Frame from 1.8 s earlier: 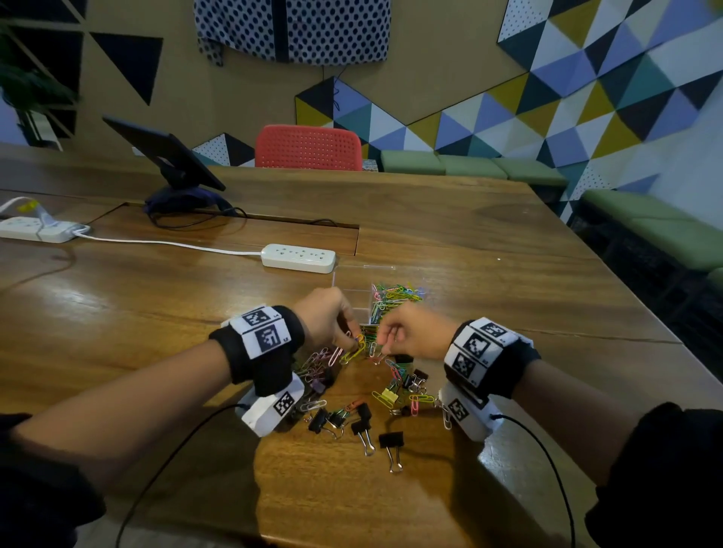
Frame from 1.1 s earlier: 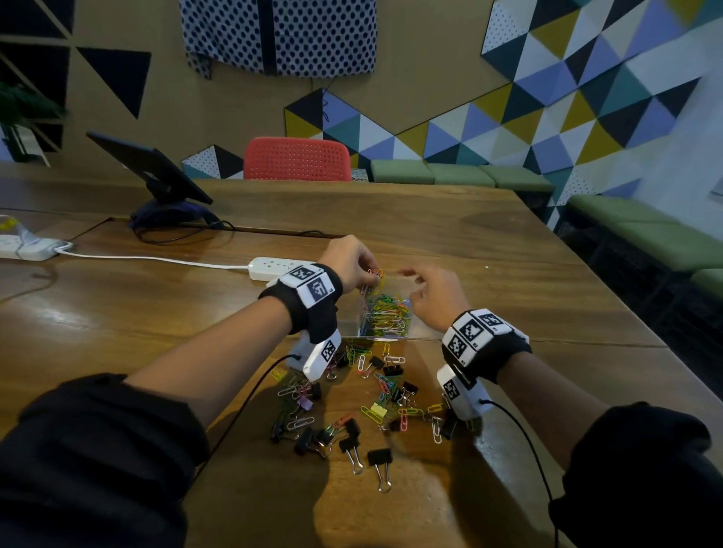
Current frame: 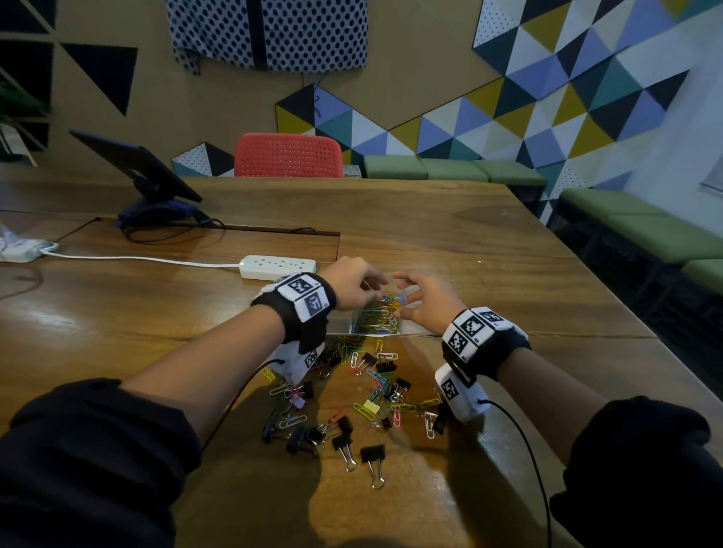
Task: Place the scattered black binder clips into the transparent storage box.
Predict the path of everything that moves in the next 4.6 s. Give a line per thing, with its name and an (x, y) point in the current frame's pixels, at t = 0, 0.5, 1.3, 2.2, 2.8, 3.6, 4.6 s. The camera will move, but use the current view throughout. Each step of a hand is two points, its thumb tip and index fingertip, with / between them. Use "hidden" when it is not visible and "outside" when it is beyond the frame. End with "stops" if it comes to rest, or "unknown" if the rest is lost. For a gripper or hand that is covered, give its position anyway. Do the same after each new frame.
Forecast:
left hand: (381, 294)/(386, 283) (381, 300)/(385, 297) (353, 354)/(354, 344) (338, 345)/(333, 334) (357, 377)/(360, 352) (358, 373)/(359, 367) (353, 374)/(358, 367)
right hand: (394, 314)/(390, 273) (396, 314)/(393, 272) (391, 345)/(371, 332) (351, 367)/(346, 353) (369, 377)/(368, 360) (382, 351)/(381, 351) (379, 288)/(371, 289)

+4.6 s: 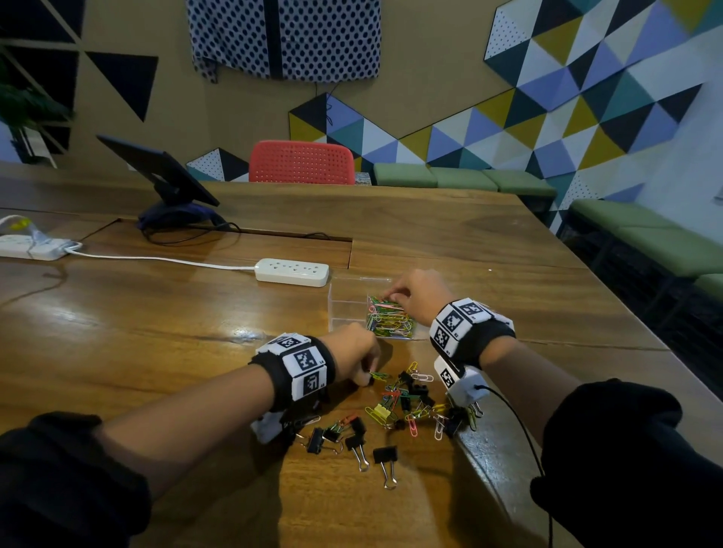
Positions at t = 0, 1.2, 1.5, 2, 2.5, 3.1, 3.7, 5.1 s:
black binder clip: (419, 390) (419, 390) (419, 390) (430, 379) (420, 345) (400, 346) (370, 353) (364, 362)
left hand: (365, 377)/(370, 370) (403, 281)/(402, 278) (405, 293)/(405, 290) (406, 297)/(404, 294) (423, 320)/(409, 313) (397, 341)/(399, 311) (371, 355)/(382, 342) (353, 377)/(354, 363)
right hand: (392, 293)/(384, 294) (418, 376)/(419, 374) (421, 373)/(421, 374) (426, 367)/(424, 365) (419, 336)/(419, 333) (413, 310)/(409, 307) (411, 283)/(407, 281) (407, 355)/(405, 358)

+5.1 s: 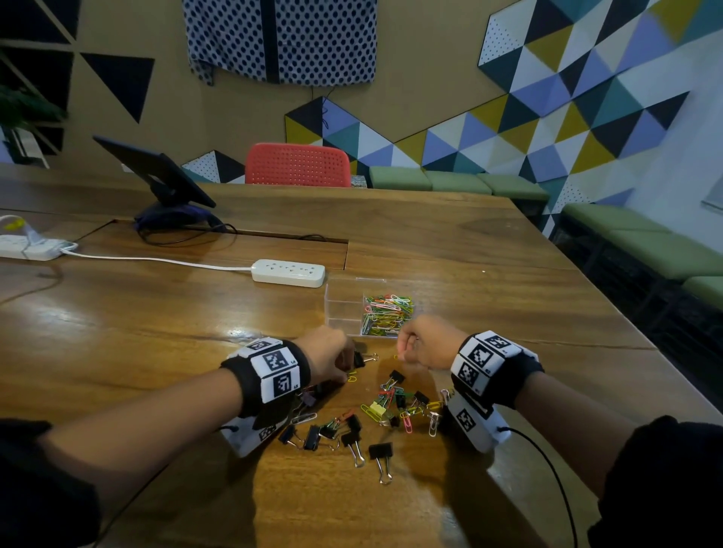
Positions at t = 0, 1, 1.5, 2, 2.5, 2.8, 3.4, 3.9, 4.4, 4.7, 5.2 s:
yellow binder clip: (377, 409) (377, 409) (377, 409) (382, 398) (392, 403) (392, 405) (400, 403) stops
red paper clip: hidden hidden hidden (387, 390) (395, 391) (394, 390) (393, 383) (389, 302) stops
left hand: (349, 376)/(350, 362) (349, 375)/(355, 361) (351, 362)/(350, 356) (385, 301)/(383, 298) (401, 281)/(408, 277) (386, 298)/(395, 294) (369, 319)/(379, 319) (350, 377)/(352, 367) (298, 380)/(311, 353) (306, 394)/(316, 356) (314, 404)/(327, 376)
right hand: (402, 353)/(399, 357) (412, 321)/(401, 320) (384, 411)/(383, 386) (387, 400)/(376, 381) (395, 395)/(381, 381) (396, 397)/(389, 389) (393, 386)/(388, 381) (397, 307)/(394, 306) (391, 297)/(394, 295) (396, 293)/(399, 297) (393, 299)/(391, 294)

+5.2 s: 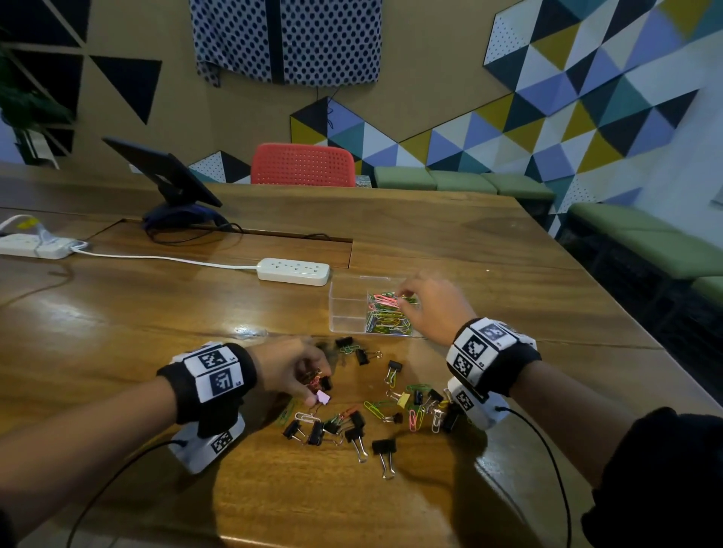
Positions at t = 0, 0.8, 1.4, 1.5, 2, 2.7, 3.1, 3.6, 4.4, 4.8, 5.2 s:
green paper clip: (374, 410) (372, 408) (375, 404) (375, 405) (405, 291) hidden hidden hidden hidden hidden hidden
red paper clip: (314, 383) (312, 385) (323, 386) (324, 388) (336, 353) (354, 303) (397, 288) (409, 303) hidden hidden hidden
left hand: (318, 400)/(332, 373) (313, 388)/(322, 371) (323, 381)/(328, 375) (321, 382)/(329, 376) (317, 373)/(324, 376) (353, 305)/(354, 303) (403, 288)/(405, 287) (406, 289)/(414, 290) (421, 391)/(422, 377) (422, 390)/(425, 391) (418, 407)/(422, 388)
right hand: (397, 297)/(395, 292) (374, 414)/(377, 399) (380, 401)/(384, 402) (380, 400)/(385, 401) (405, 285)/(403, 287) (416, 332)/(408, 330) (463, 417)/(436, 384) (456, 396)/(447, 388) (454, 404)/(446, 387) (456, 410)/(446, 396) (450, 408)/(441, 393)

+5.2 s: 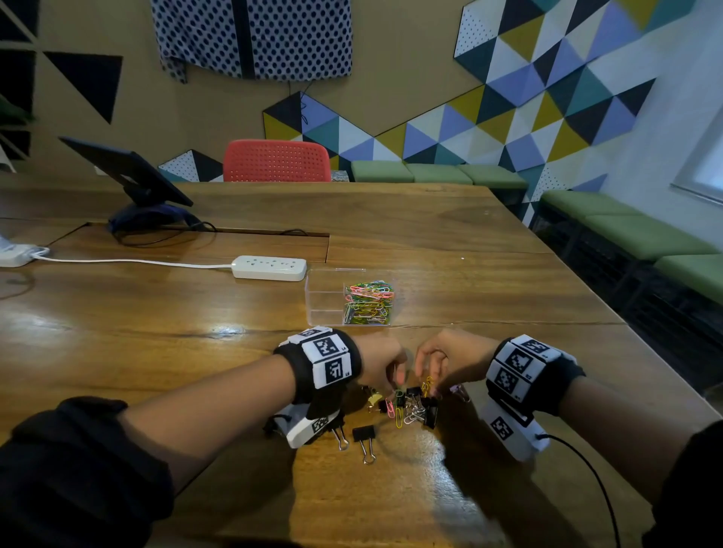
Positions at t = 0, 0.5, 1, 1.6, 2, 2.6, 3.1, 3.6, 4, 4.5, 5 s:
yellow paper clip: (426, 388) (423, 392) (423, 391) (419, 320) (388, 277) (364, 285) hidden hidden hidden hidden hidden
yellow paper clip: (399, 418) (399, 418) (399, 418) (399, 418) (399, 418) (399, 418) (399, 418) (399, 418) (399, 427) (388, 330) (381, 275)
left hand: (397, 393)/(400, 375) (397, 400)/(396, 387) (391, 394)/(397, 381) (392, 401)/(397, 395) (383, 400)/(387, 375) (376, 397)/(380, 386) (369, 321)/(370, 317) (374, 269)/(376, 266) (371, 284)/(367, 273) (361, 275)/(372, 271) (339, 400)/(332, 390)
right hand: (428, 392)/(418, 378) (426, 395)/(422, 391) (429, 391)/(425, 389) (419, 321)/(416, 318) (386, 278)/(383, 278) (373, 272)/(363, 267) (398, 314)/(387, 311) (411, 435)/(389, 418) (405, 428)/(398, 421) (386, 367)/(384, 363) (391, 271)/(381, 272)

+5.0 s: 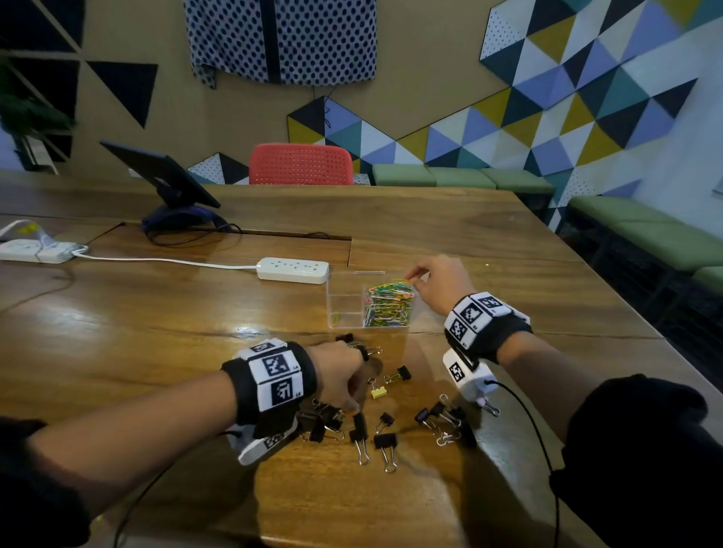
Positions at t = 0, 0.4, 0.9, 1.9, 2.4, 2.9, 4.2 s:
left hand: (361, 405)/(353, 395) (359, 408)/(355, 403) (356, 414)/(358, 407) (389, 280)/(391, 278) (354, 272)/(364, 264) (341, 319)/(339, 270) (341, 320)/(337, 289)
right hand: (415, 276)/(404, 277) (408, 300)/(398, 290) (410, 369)/(405, 359) (407, 331)/(402, 336) (404, 277)/(398, 279) (334, 309)/(334, 305) (341, 311)/(329, 301)

